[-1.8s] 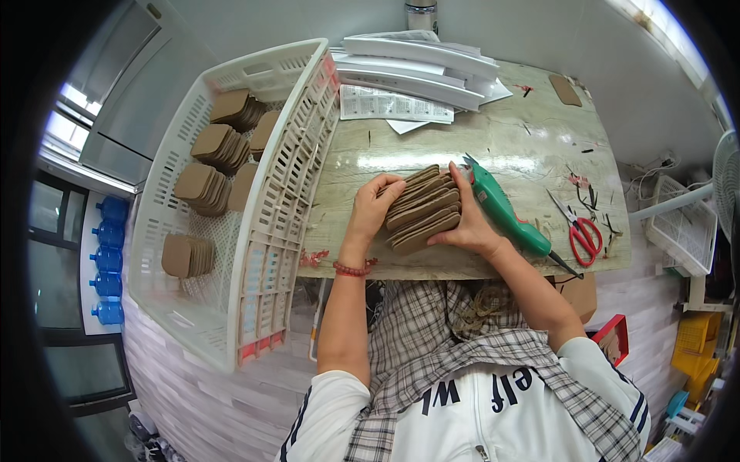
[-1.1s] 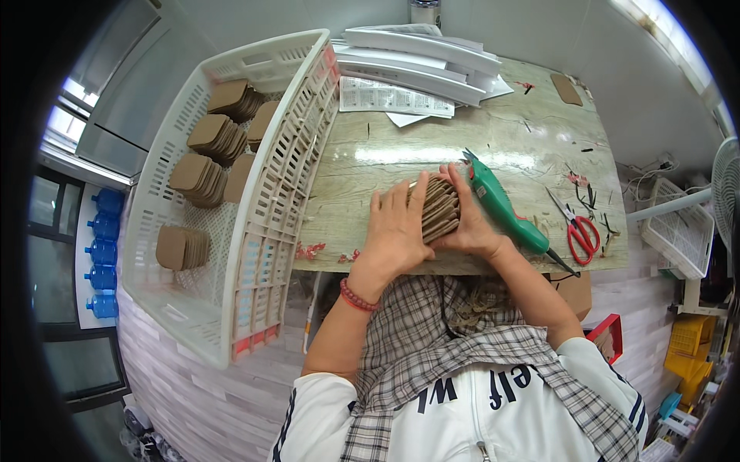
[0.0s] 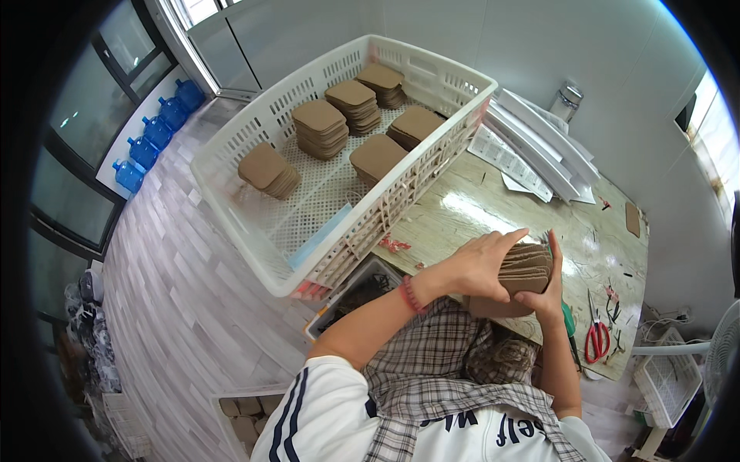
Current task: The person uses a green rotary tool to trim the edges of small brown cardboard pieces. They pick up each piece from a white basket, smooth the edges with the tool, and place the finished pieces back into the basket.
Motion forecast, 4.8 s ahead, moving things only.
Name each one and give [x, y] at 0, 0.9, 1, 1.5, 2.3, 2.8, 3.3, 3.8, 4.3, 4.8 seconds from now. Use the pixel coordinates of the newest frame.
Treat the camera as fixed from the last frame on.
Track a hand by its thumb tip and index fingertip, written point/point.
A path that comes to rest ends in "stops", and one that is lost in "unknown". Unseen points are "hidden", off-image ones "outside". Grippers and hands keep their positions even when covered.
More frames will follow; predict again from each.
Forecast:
stack of brown cardboard pieces: [525, 269] [410, 52] [429, 73] [450, 83] [452, 98] [437, 104] stops
stack of brown cardboard pieces: [268, 171] [268, 171] [268, 171] [268, 171] [268, 171] [268, 171] [268, 171] [284, 165] [296, 156] [303, 147]
left hand: [505, 295]/[520, 232] [396, 38]/[392, 55] [417, 61]/[405, 78] [437, 70]/[430, 81] [439, 90]/[436, 99] [430, 87]/[410, 99] [322, 89]/[318, 93] [263, 149]/[255, 161] [286, 141]/[275, 156] [287, 136]/[282, 149]
right hand: [516, 296]/[550, 234] [507, 285]/[511, 272] [508, 285]/[511, 274] [506, 291]/[511, 278] [505, 291]/[510, 278] [505, 289]/[509, 277] [508, 289]/[509, 278] [522, 283]/[520, 275] stops

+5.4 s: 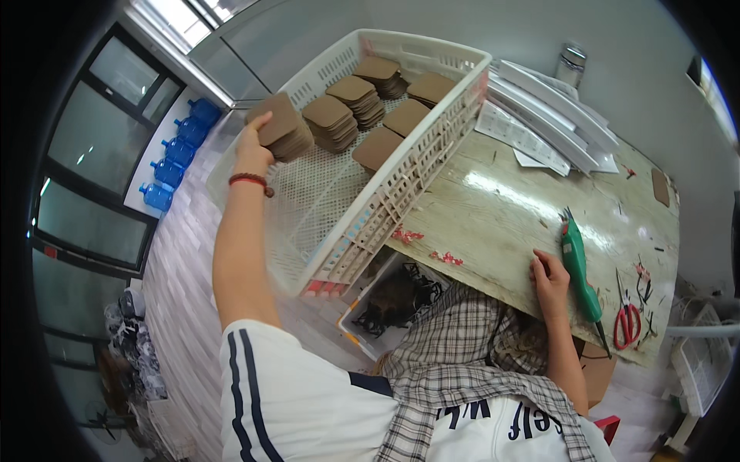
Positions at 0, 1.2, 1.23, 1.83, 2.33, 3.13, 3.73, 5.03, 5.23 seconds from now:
stack of brown cardboard pieces: [283, 128] [577, 307] stops
green electric trimming tool: [577, 266] [589, 288] [590, 288] [601, 343] [589, 366] [599, 367] [605, 376] [560, 389] [554, 388]
brown cardboard piece: hidden [563, 245] [565, 246] [583, 268] [598, 289] [607, 330] [597, 355] [523, 371] [518, 373]
left hand: [269, 116]/[267, 123] [535, 235]/[527, 204] [537, 236]/[530, 206] [558, 256]/[553, 231] [577, 273]/[572, 245] [583, 310]/[585, 280] [566, 324]/[573, 306] [497, 324]/[501, 311] [492, 320]/[498, 310]
right hand: [536, 262]/[535, 253] [581, 301]/[604, 287] [581, 300]/[604, 287] [602, 358]/[595, 351] [588, 385]/[585, 371] [595, 386]/[593, 373] [602, 396]/[597, 384] [561, 406]/[557, 396] [556, 407]/[552, 396]

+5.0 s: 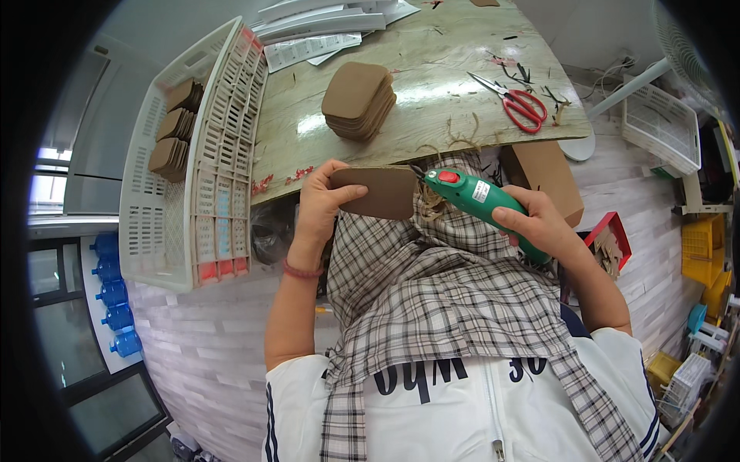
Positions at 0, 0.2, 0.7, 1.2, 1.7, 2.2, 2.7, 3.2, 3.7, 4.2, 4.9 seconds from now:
green electric trimming tool: [484, 201] [476, 204] [468, 209] [447, 206] [471, 185] [480, 181] [475, 149] [478, 143] [489, 128] [504, 160] [490, 176]
brown cardboard piece: [375, 193] [365, 197] [379, 207] [392, 226] [304, 146] stops
brown cardboard piece: hidden hidden hidden hidden [358, 92] [354, 87] [348, 77] [376, 79] [412, 103] [398, 126] [414, 175]
left hand: [363, 189]/[357, 175] [352, 187]/[350, 175] [371, 197]/[372, 184] [390, 216]/[393, 204] [300, 130]/[275, 121] [354, 101]/[329, 91] [357, 88]/[348, 75] [383, 93]/[370, 81] [421, 121]/[408, 102] [395, 144]/[387, 119] [399, 187]/[404, 164]
right hand: [493, 212]/[488, 210] [488, 216]/[482, 213] [480, 225]/[476, 216] [457, 221]/[455, 215] [477, 199]/[478, 197] [484, 195]/[486, 193] [480, 169]/[479, 162] [483, 160]/[481, 158] [491, 146]/[489, 145] [515, 178]/[508, 176] [498, 192]/[495, 192]

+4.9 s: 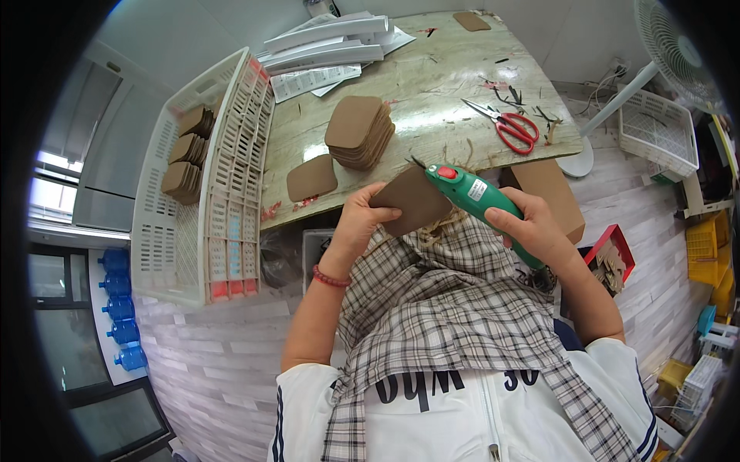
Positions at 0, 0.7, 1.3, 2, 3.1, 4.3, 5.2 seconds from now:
green electric trimming tool: [481, 199] [472, 221] [451, 221] [470, 201] [466, 174] [492, 184] [484, 210]
brown cardboard piece: [412, 201] [381, 216] [400, 240] [302, 180] stops
brown cardboard piece: hidden hidden hidden [361, 121] [364, 108] [400, 157] [396, 205]
left hand: [399, 213]/[403, 191] [372, 204]/[368, 195] [397, 227]/[398, 216] [338, 135]/[314, 126] [366, 120]/[360, 107] [397, 172]/[388, 150] [382, 206]/[376, 193]
right hand: [488, 213]/[488, 214] [483, 235]/[480, 228] [459, 234]/[459, 228] [476, 215]/[475, 213] [470, 190]/[470, 188] [500, 199]/[496, 198] [492, 224]/[490, 223]

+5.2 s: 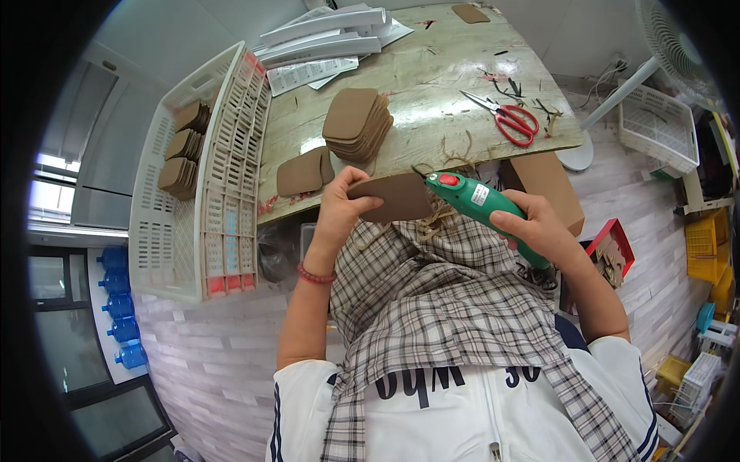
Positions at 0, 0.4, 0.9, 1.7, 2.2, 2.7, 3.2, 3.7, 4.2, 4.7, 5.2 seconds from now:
green electric trimming tool: [482, 202] [475, 216] [465, 217] [473, 195] [474, 194] [470, 169] [474, 165] [485, 151] [490, 188] [474, 193] [481, 209]
brown cardboard piece: [392, 198] [379, 206] [400, 225] [303, 168] stops
brown cardboard piece: hidden hidden hidden [353, 114] [351, 105] [356, 102] [380, 107] [415, 132] [394, 161] [407, 190] [380, 203]
left hand: [378, 199]/[373, 185] [367, 194]/[364, 182] [393, 212]/[393, 200] [310, 144]/[291, 135] [349, 120]/[331, 116] [361, 114]/[349, 102] [385, 120]/[374, 107] [421, 146]/[409, 129] [387, 176]/[383, 150] [399, 205]/[400, 181] [370, 197]/[365, 186]
right hand: [491, 216]/[489, 215] [485, 231]/[482, 223] [474, 233]/[473, 223] [480, 208]/[479, 208] [479, 207]/[479, 206] [474, 187]/[474, 181] [478, 181]/[477, 179] [486, 167]/[485, 168] [497, 204]/[496, 197] [478, 211]/[481, 200] [491, 219]/[487, 221]

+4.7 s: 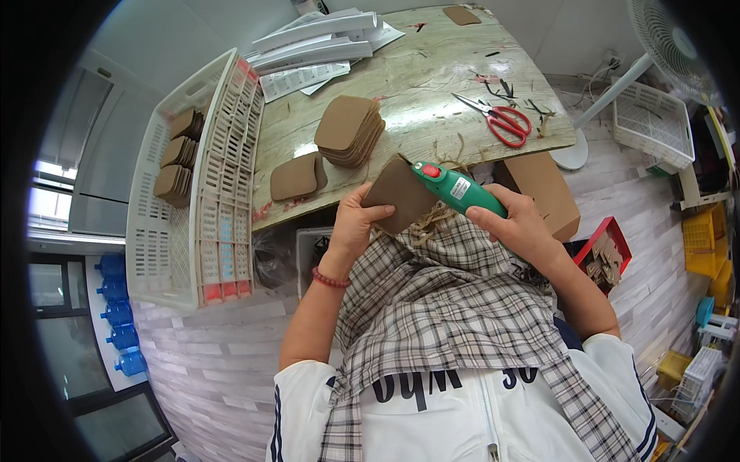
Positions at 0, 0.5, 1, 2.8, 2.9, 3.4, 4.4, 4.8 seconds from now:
green electric trimming tool: [466, 196] [473, 212] [462, 221] [464, 177] [464, 176] [469, 171] [489, 181] [476, 191]
brown cardboard piece: [400, 194] [373, 208] [381, 221] [296, 177] stops
brown cardboard piece: hidden hidden hidden [347, 107] [349, 107] [372, 110] [397, 154] [408, 185]
left hand: [392, 209]/[392, 185] [363, 202]/[358, 192] [374, 208]/[372, 200] [354, 122]/[338, 110] [355, 122]/[340, 110] [380, 122]/[365, 109] [391, 171]/[386, 149] [399, 200]/[399, 173]
right hand: [470, 214]/[474, 203] [483, 222]/[480, 223] [472, 235]/[471, 229] [470, 191]/[468, 188] [469, 190]/[468, 187] [471, 186]/[470, 183] [496, 197]/[494, 194] [480, 207]/[482, 200]

